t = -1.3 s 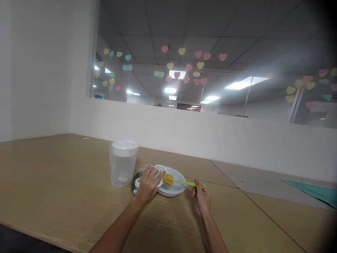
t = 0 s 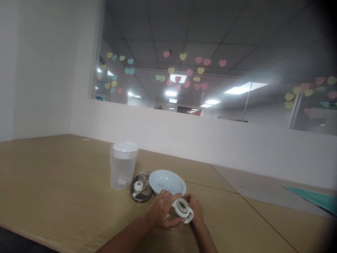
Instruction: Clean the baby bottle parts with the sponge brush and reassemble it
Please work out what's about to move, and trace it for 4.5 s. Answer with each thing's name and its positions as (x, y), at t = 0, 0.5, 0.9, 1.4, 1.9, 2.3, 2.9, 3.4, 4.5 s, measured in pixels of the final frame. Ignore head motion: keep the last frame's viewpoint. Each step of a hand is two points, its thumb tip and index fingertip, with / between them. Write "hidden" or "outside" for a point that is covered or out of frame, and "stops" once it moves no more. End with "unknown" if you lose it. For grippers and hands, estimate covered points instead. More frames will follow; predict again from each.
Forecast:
thin wire straw brush: (168, 188) (168, 188) (168, 188) (173, 188) (175, 185) (177, 182) (178, 186) (176, 187) (175, 186)
weighted straw with translucent disc: (135, 194) (135, 194) (139, 181) (143, 170) (158, 178) (159, 185) (161, 186) (162, 186) (168, 186)
left hand: (182, 222)/(182, 197) (158, 186)/(161, 180) (143, 187)/(145, 179) (141, 174)/(143, 173) (159, 178)/(162, 175) (160, 184)/(162, 181) (161, 184)/(163, 183) (163, 184)/(165, 184) (164, 185)/(171, 182)

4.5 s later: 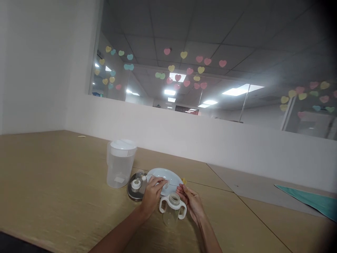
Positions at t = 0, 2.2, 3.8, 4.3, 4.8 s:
thin wire straw brush: (174, 185) hidden (181, 187) (180, 185) (176, 187)
weighted straw with translucent disc: (166, 184) (174, 188) (163, 181) (159, 185) (161, 178)
left hand: (163, 183)/(169, 180) (170, 188)/(175, 183) (159, 179)/(162, 178) (155, 182)/(160, 182) (159, 173)/(159, 172)

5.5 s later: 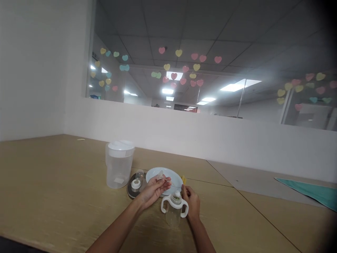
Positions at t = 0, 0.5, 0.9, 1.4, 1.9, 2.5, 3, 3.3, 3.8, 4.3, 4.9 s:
thin wire straw brush: (175, 187) (172, 186) (169, 184) stops
weighted straw with translucent disc: (167, 183) (173, 206) (173, 206) (173, 206) (173, 206) (173, 210) (173, 203) (173, 201) stops
white bottle collar with nipple: (136, 183) (136, 183) (145, 178) (156, 172) (179, 196) (186, 198) (184, 198) (205, 193) (202, 189) (198, 189) (193, 185)
left hand: (164, 178)/(165, 177) (162, 179)/(164, 179) (139, 179)/(139, 176) (153, 177)/(156, 176) (171, 201)/(176, 203) (179, 213)/(185, 205) (171, 206)/(177, 209) (171, 190)/(174, 179) (178, 204)/(183, 196) (178, 199)/(182, 196) (177, 198)/(180, 196)
right hand: (182, 185)/(180, 190) (181, 185)/(180, 190) (183, 186)/(180, 193) (187, 188)/(185, 183) (177, 203)/(180, 186) (190, 205)/(184, 188) (187, 205)/(181, 188) (212, 200)/(207, 186) (210, 193)/(205, 185) (206, 190)/(200, 184) (191, 185)/(195, 178)

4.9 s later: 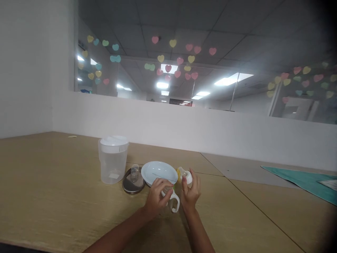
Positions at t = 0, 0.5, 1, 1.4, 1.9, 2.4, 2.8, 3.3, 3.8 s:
white bottle collar with nipple: (186, 176) (175, 176) (169, 185) (170, 187) (170, 188) (166, 184) stops
left hand: (172, 189)/(175, 187) (171, 188)/(166, 174) (178, 202)/(168, 176) (177, 204)/(168, 174) (176, 202)/(169, 175) (170, 192)/(164, 180) (170, 191)/(163, 181) (170, 189)/(167, 183) (169, 190)/(166, 177)
right hand: (185, 176)/(188, 169) (176, 172)/(175, 173) (169, 178)/(166, 180) (171, 184)/(168, 181) (177, 179)/(173, 180) (175, 175)/(171, 181) (177, 172)/(176, 187) (172, 181)/(166, 181) (172, 177)/(168, 180)

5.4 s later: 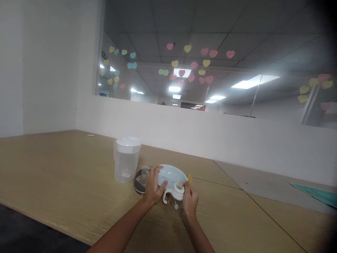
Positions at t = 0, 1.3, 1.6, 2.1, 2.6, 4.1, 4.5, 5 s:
clear dome bottle cap: (145, 174) (174, 180) (180, 185) (178, 182) (178, 184) stops
left hand: (165, 178)/(163, 167) (174, 189)/(174, 185) (180, 193)/(183, 186) (176, 189)/(177, 178) (176, 190)/(179, 178) (178, 195)/(176, 178) stops
right hand: (187, 180)/(180, 185) (189, 186)/(186, 181) (187, 189)/(185, 182) (186, 188)/(185, 177) (179, 187)/(178, 176) (179, 187)/(181, 176) stops

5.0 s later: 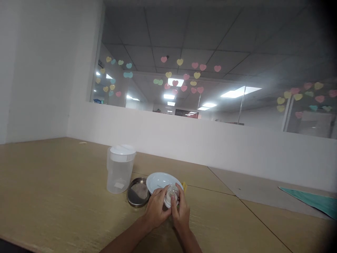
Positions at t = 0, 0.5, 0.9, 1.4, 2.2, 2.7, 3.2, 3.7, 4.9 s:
weighted straw with translucent disc: hidden hidden hidden (167, 215) (167, 215) hidden hidden hidden (167, 200)
white bottle collar with nipple: (171, 198) (170, 199) (169, 198) (167, 197) (167, 197) (167, 196) (169, 195) (168, 196) (185, 186)
right hand: (174, 196)/(176, 184) (175, 195)/(176, 184) (176, 197)/(184, 186) (176, 191)/(179, 181) (174, 191)/(167, 191) (165, 197)/(166, 193) (168, 197)/(166, 188) (179, 191)/(180, 181) (182, 185)/(186, 181)

